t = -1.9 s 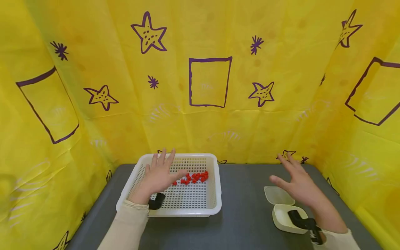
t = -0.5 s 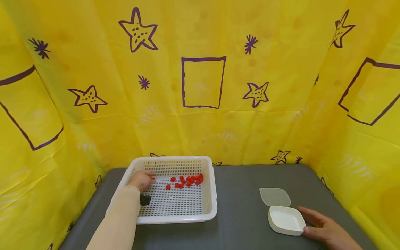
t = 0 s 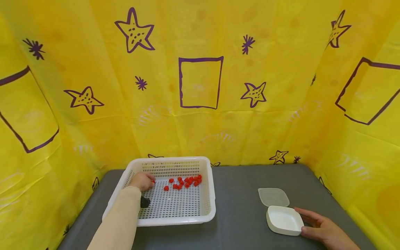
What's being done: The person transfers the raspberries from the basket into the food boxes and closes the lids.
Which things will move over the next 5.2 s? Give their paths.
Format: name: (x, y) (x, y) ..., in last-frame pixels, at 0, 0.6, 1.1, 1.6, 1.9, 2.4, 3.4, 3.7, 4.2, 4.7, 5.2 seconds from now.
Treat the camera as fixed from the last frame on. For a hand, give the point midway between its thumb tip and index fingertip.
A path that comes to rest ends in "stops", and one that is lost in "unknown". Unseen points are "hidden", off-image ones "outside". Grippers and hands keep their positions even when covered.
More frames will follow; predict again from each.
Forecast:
red raspberry: (153, 181) (156, 178) (178, 162) (224, 172) (254, 194) (267, 209) (283, 217) stops
left hand: (150, 185) (154, 184) (175, 162) (224, 173) (254, 196) (268, 214) (276, 214) (259, 177) (174, 157) (163, 183) (163, 187)

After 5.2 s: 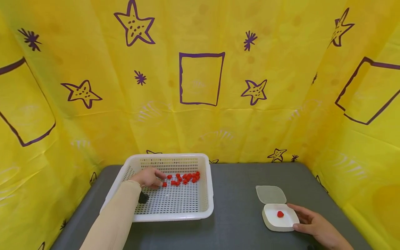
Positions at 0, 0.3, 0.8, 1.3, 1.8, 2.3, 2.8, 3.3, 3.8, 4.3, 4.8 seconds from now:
red raspberry: (164, 185) (166, 185) (167, 184) (168, 166) (202, 161) (253, 184) (270, 213) (272, 213) hidden hidden hidden
left hand: (161, 183) (163, 185) (164, 186) (165, 171) (199, 161) (252, 185) (269, 215) (273, 214) (276, 208) (210, 144) (171, 169)

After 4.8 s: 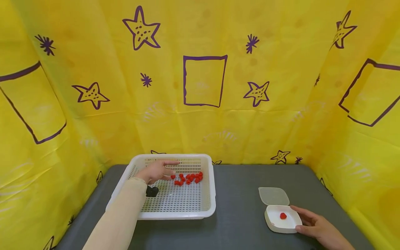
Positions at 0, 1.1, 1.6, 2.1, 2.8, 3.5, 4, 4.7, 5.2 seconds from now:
red raspberry: (173, 177) (172, 179) (177, 161) (206, 159) (263, 198) (274, 211) (280, 226) stops
left hand: (174, 169) (168, 182) (174, 160) (204, 159) (263, 201) (276, 214) (280, 209) (196, 147) (178, 173)

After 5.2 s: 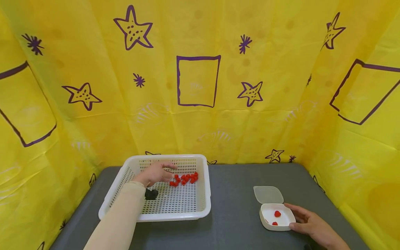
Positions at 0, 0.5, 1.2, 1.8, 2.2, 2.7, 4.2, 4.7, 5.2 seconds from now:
red raspberry: (171, 184) (171, 184) (172, 183) (168, 167) (173, 154) (223, 162) (269, 207) (288, 222) (288, 222)
left hand: (172, 173) (169, 182) (169, 185) (164, 168) (170, 155) (223, 163) (270, 209) (273, 205) (233, 160)

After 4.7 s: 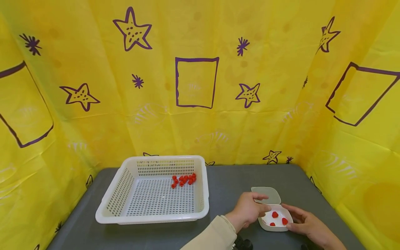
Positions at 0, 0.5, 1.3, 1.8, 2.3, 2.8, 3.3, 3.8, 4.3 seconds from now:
red raspberry: (174, 186) hidden hidden (173, 186) (173, 186) (176, 175) (199, 164) (232, 174) (260, 206)
left hand: (271, 205) (232, 160) (172, 184) (171, 189) (169, 190) (173, 177) (197, 165) (232, 174) (261, 209)

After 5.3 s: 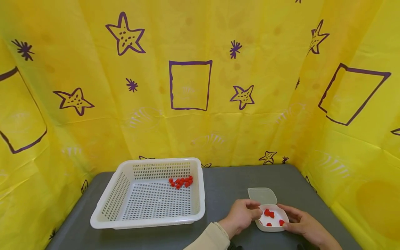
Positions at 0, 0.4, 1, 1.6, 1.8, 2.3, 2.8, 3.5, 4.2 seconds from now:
red raspberry: (171, 181) (171, 181) (171, 181) (171, 181) (171, 181) (171, 182) (172, 182) (178, 169) (222, 172)
left hand: (262, 211) (245, 172) (183, 170) (173, 186) (170, 187) (166, 191) (168, 185) (176, 169) (221, 172)

